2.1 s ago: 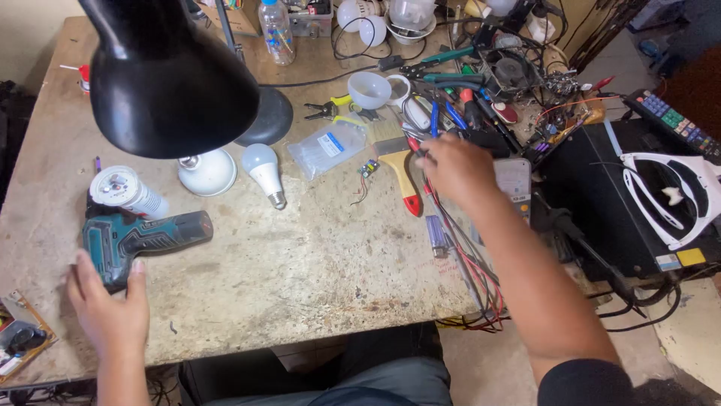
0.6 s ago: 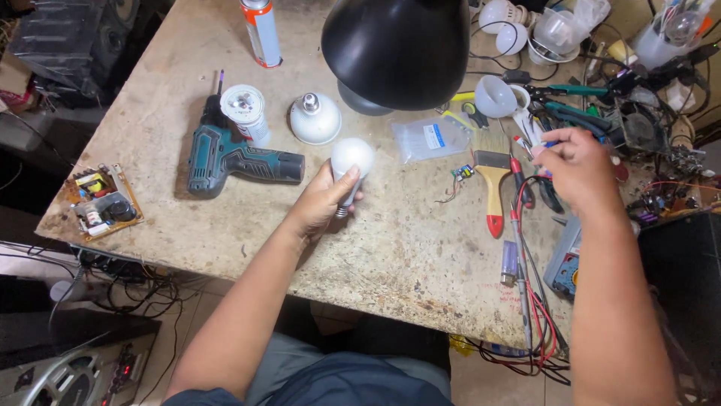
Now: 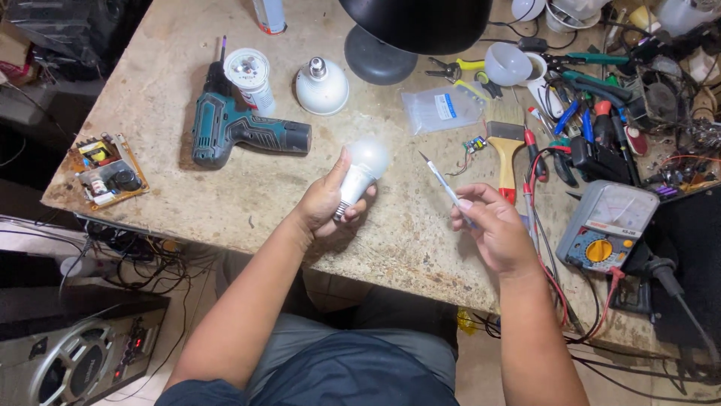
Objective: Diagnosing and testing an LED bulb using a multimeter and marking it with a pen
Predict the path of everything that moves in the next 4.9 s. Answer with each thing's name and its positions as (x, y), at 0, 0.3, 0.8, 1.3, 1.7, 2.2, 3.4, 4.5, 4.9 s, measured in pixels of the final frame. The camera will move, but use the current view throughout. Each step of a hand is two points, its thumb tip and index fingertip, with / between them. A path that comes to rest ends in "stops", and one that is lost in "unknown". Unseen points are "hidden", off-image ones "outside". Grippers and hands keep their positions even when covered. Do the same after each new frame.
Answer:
white LED bulb with frosted dome: (362, 174) (347, 174) (353, 175) (369, 184) (365, 174) (365, 172) stops
white pen-like tool with blue end: (445, 186) (435, 188) (449, 207) (442, 189) (420, 189) (415, 190) (420, 177) (413, 186) (411, 195)
left hand: (345, 145)/(375, 180) (323, 149)/(361, 176) (330, 150)/(365, 171) (367, 205)/(359, 172) (365, 196)/(352, 162) (361, 188)/(353, 162) (371, 195)/(362, 159) (367, 188)/(349, 165) (366, 191)/(349, 165)
right hand: (462, 205)/(459, 191) (446, 218)/(442, 200) (445, 204)/(443, 195) (405, 186)/(415, 173) (383, 179)/(385, 174) (382, 180)/(382, 176) (376, 182)/(379, 177) stops

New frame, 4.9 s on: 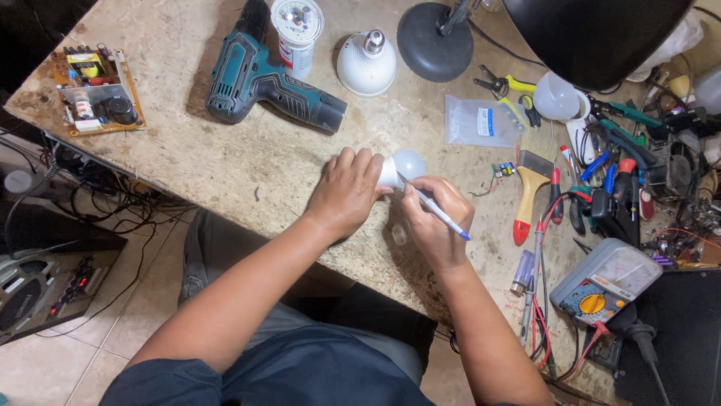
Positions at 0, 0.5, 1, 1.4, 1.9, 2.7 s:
white pen-like tool with blue end: (435, 209) (441, 196) (434, 191) (447, 184) (427, 200) (424, 214)
right hand: (410, 187)/(411, 185) (407, 185)/(408, 181) (402, 173)/(403, 169) (405, 177)/(405, 174) (402, 177)/(404, 172) (510, 201)/(505, 177)

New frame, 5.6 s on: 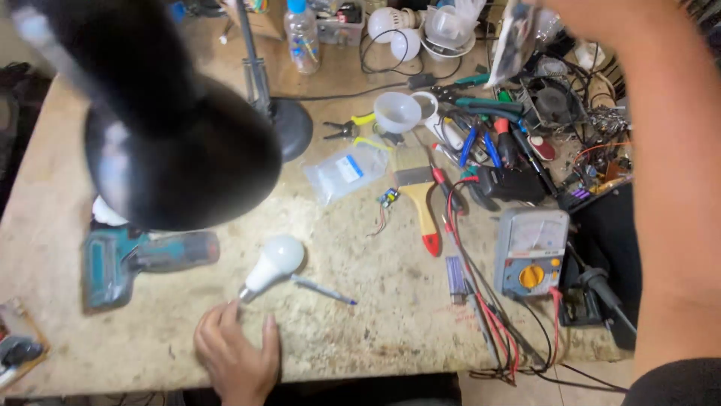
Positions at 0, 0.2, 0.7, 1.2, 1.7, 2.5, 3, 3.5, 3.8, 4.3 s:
white LED bulb with frosted dome: (274, 264) (274, 264) (274, 264) (274, 264) (274, 264) (274, 264) (274, 264) (283, 263) (292, 274) (289, 281)
clear plastic bag of small tools: (513, 43) (421, 84) (330, 181) (331, 181) (319, 199) (315, 197) (314, 193) (329, 195) stops
thin flat metal pry tool: hidden hidden hidden hidden hidden hidden hidden (382, 221) (354, 300) (326, 265)
left hand: (270, 320)/(238, 306) (269, 329)/(236, 315) (270, 332)/(241, 317) (271, 332)/(245, 317) (271, 333)/(243, 319) (270, 333)/(244, 316) (272, 330)/(247, 314) (288, 297)/(260, 263) (287, 304)/(272, 272) (286, 312)/(266, 282)
right hand: (512, 19)/(521, 22) (434, 92)/(431, 94) (364, 198)/(360, 200) (366, 210)/(365, 208) (352, 230)/(353, 236) (330, 227)/(335, 219) (338, 220)/(341, 219) (390, 227)/(387, 223) (369, 293)/(366, 292) (324, 268)/(317, 265)

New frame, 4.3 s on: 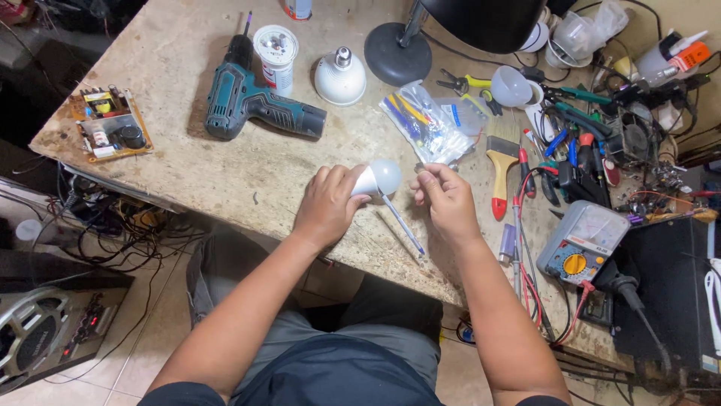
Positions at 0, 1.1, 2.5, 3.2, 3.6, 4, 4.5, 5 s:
white LED bulb with frosted dome: (376, 178) (372, 174) (368, 169) (371, 169) (349, 146) (335, 148) (352, 151) (362, 170)
white pen-like tool with blue end: (402, 223) (402, 223) (402, 223) (402, 223) (402, 223) (448, 196) (458, 198) (458, 198)
thin flat metal pry tool: (426, 173) (384, 189) (417, 194) (420, 199) (428, 199) (452, 197) (425, 192) (414, 189)
left hand: (369, 200)/(361, 168) (366, 195)/(352, 166) (363, 186)/(347, 168) (358, 183)/(353, 168) (329, 161)/(326, 142) (316, 154)/(326, 149) (362, 186)/(336, 150) (347, 191)/(335, 173)
right hand: (423, 174)/(416, 170) (394, 205)/(386, 192) (420, 210)/(418, 202) (422, 202)/(426, 198) (420, 215)/(429, 207) (441, 200)/(447, 187) (427, 194)/(422, 188) (418, 194)/(409, 188)

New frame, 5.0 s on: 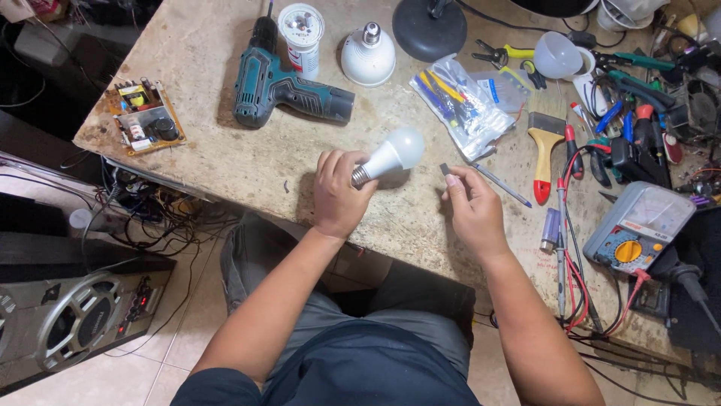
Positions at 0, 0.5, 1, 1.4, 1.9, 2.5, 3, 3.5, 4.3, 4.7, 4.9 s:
thin flat metal pry tool: (448, 174) (428, 174) (416, 172) (413, 170) (420, 167) (417, 163) (418, 162) (418, 165) (409, 155) stops
left hand: (377, 178)/(365, 159) (386, 193)/(381, 157) (389, 192)/(381, 159) (390, 191)/(383, 158) (410, 183)/(395, 136) (410, 177)/(392, 132) stops
right hand: (453, 179)/(444, 173) (429, 179)/(422, 167) (422, 180)/(414, 173) (427, 182)/(416, 172) (424, 179)/(421, 170) (425, 175)/(419, 168) (431, 169)/(424, 168) (427, 175)/(421, 171) (419, 162)/(425, 171) (426, 171)/(423, 175) (429, 167)/(432, 177)

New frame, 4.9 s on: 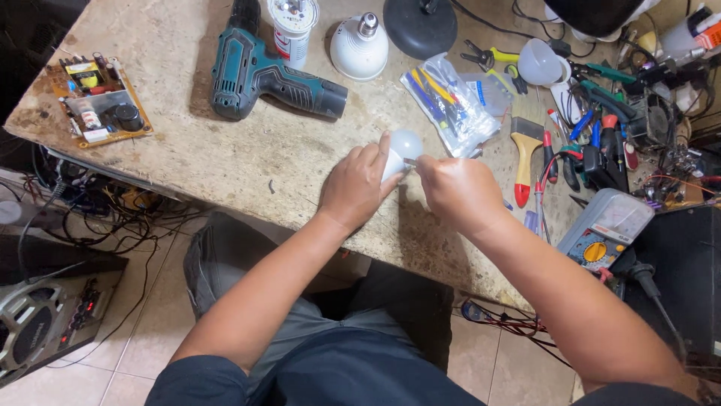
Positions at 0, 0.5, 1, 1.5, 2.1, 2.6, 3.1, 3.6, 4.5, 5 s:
thin flat metal pry tool: (412, 162) (410, 159) (449, 186) (483, 161) (420, 167) (414, 165) (408, 162) stops
right hand: (430, 172)/(432, 182) (424, 167)/(421, 174) (450, 193)/(453, 187) (488, 168)/(483, 162) (429, 172)/(422, 172) (432, 167)/(416, 166) (430, 169)/(409, 162) (424, 174)/(412, 170) (426, 178)/(417, 168) (426, 175)/(413, 162)

